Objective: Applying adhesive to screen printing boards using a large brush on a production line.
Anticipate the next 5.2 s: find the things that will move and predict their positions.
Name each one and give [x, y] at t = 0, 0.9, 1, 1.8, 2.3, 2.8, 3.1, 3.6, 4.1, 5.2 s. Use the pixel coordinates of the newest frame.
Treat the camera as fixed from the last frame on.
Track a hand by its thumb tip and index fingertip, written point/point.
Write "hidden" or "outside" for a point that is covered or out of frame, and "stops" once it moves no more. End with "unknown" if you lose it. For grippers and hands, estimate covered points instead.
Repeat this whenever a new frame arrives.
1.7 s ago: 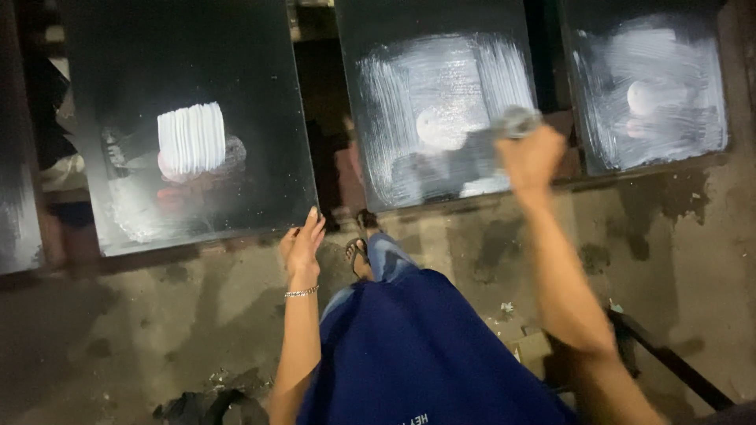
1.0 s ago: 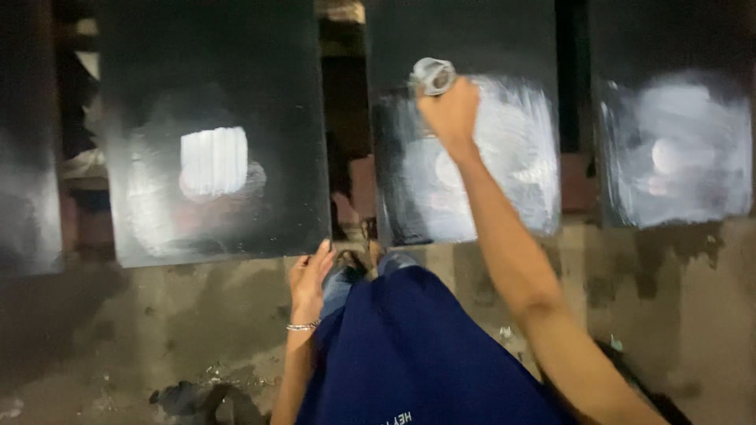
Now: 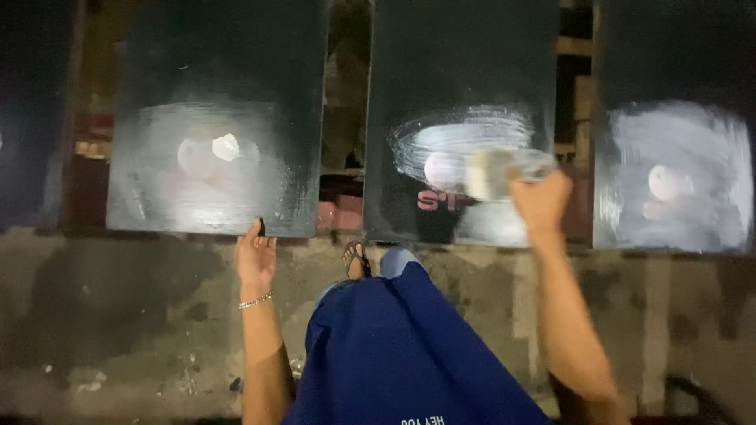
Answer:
wide brush with gray wrapped handle: [508, 171] [405, 158] [446, 148] [554, 100] [463, 95] [555, 96] [507, 108] [570, 116] [552, 149] [433, 206]
left hand: [261, 228]/[255, 225] [263, 228]/[261, 233] [264, 229]/[262, 231] [262, 229]/[261, 234] [263, 229]/[261, 233] [261, 226]/[259, 230] [262, 228]/[261, 235] [274, 230]/[269, 236] [277, 224]/[272, 229] [283, 227]/[280, 231]
right hand: [497, 169]/[512, 174] [409, 161]/[418, 152] [445, 149]/[466, 140] [553, 97]/[562, 101] [467, 88]/[488, 78] [553, 92]/[574, 83] [512, 104]/[526, 94] [572, 137]/[571, 125] [558, 180]/[554, 156] [421, 211]/[428, 209]

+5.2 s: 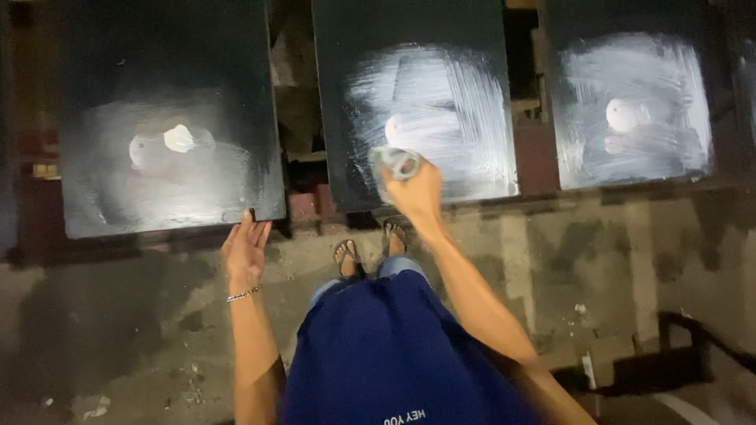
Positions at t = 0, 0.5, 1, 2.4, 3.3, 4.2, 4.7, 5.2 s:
wide brush with gray wrapped handle: [392, 165] [405, 155] [497, 88] [367, 163] [389, 181] [444, 120] [383, 43] [324, 29]
left hand: [251, 215]/[250, 221] [237, 218]/[241, 227] [240, 222]/[245, 226] [240, 222]/[243, 227] [238, 219]/[239, 225] [240, 222]/[241, 230] [235, 222]/[232, 233] [217, 272]/[227, 232]
right hand: [380, 172]/[389, 170] [387, 158]/[400, 159] [486, 88]/[496, 90] [377, 176]/[360, 159] [385, 192]/[398, 177] [435, 109]/[450, 104] [393, 42]/[391, 41] [329, 29]/[333, 17]

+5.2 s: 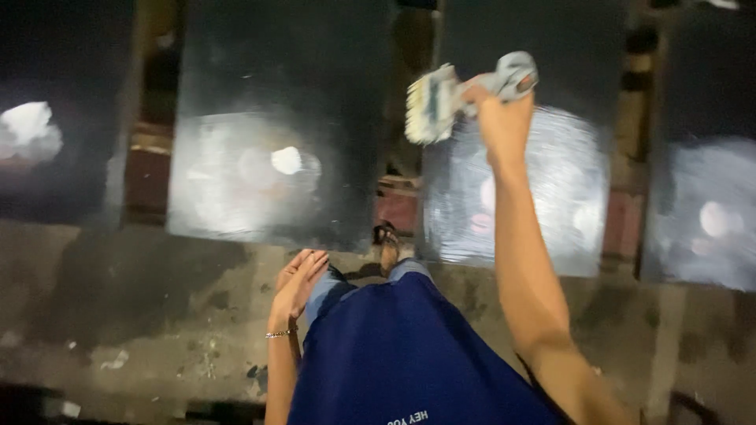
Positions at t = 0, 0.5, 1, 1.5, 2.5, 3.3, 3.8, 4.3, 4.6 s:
wide brush with gray wrapped handle: [465, 94] [193, 150] [198, 197] [227, 134] [324, 69] [177, 145] [137, 194] [212, 169] [303, 147]
left hand: [301, 295]/[311, 253] [79, 234]/[102, 232] [53, 213]/[76, 214] [83, 220]/[99, 222] [58, 217]/[53, 240] [72, 217]/[82, 222] [67, 216]/[82, 221] [67, 215]/[79, 226] [69, 218]/[79, 231]
right hand: [471, 97]/[477, 85] [189, 157]/[209, 158] [192, 205]/[207, 204] [226, 147]/[241, 144] [318, 81]/[328, 85] [169, 145]/[194, 148] [121, 201]/[146, 203] [198, 184]/[223, 177] [298, 141]/[311, 137]

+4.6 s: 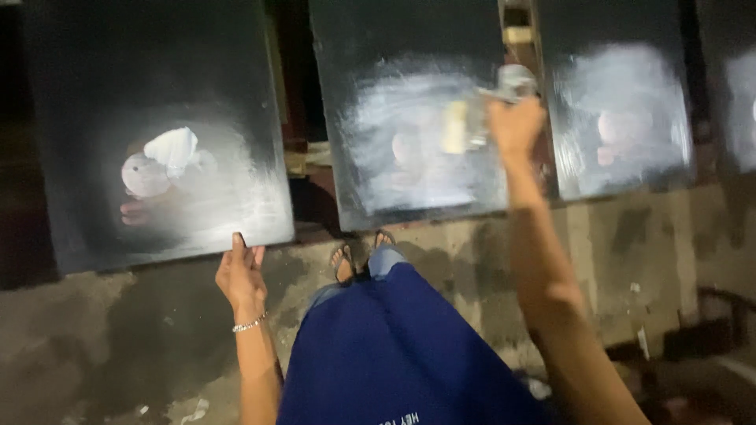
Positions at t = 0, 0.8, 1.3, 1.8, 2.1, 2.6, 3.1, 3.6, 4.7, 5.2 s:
wide brush with gray wrapped handle: [487, 109] [526, 54] [523, 120] [521, 217] [490, 172] [468, 87] [336, 101] [383, 219] [471, 177] [408, 121]
left hand: [238, 239]/[246, 250] [239, 238]/[239, 241] [224, 244]/[228, 251] [232, 237]/[235, 240] [237, 237]/[240, 237] [239, 237]/[240, 253] [237, 239]/[244, 249] [242, 240]/[254, 249] [240, 239]/[247, 251] [240, 239]/[247, 250]
right hand: [484, 103]/[493, 97] [534, 71]/[526, 56] [530, 145]/[524, 127] [525, 235]/[518, 220] [478, 177]/[489, 179] [455, 82]/[466, 85] [335, 97]/[349, 102] [388, 222]/[381, 210] [470, 172]/[487, 169] [406, 118]/[410, 112]

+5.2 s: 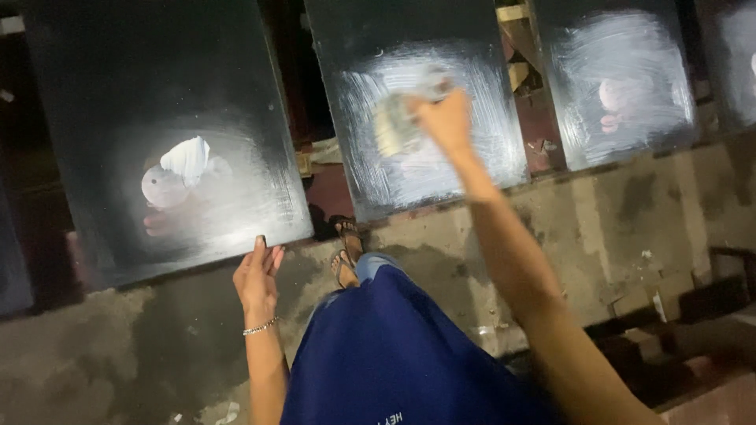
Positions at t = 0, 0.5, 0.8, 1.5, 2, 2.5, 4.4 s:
wide brush with gray wrapped handle: [413, 110] [384, 74] [576, 76] [610, 13] outside outside outside
left hand: [261, 241]/[268, 251] [258, 243]/[263, 249] [254, 244]/[260, 248] [386, 270]/[396, 273] [420, 268]/[428, 280] [530, 233]/[516, 238] [543, 219]/[538, 225]
right hand: [411, 107]/[415, 101] [397, 78]/[402, 71] [582, 71]/[589, 65] [610, 26]/[611, 32] outside outside outside

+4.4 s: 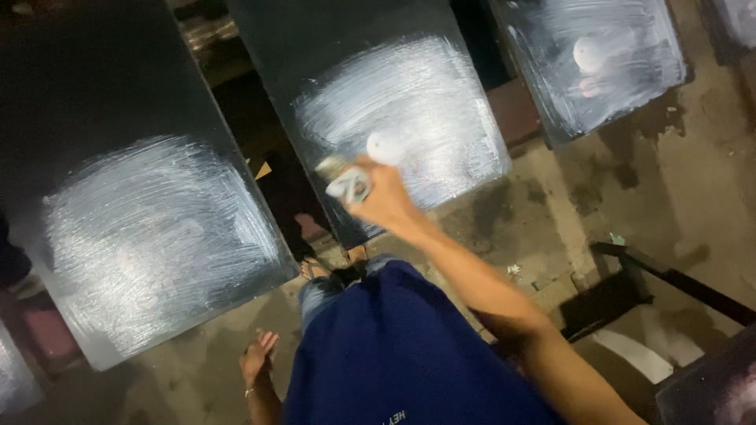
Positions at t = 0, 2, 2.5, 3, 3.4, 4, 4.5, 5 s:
wide brush with gray wrapped handle: [345, 179] outside outside outside outside outside [604, 15] [610, 55]
right hand: [358, 191]/[358, 190] outside outside outside outside outside [617, 9]/outside [611, 56]/[613, 49]

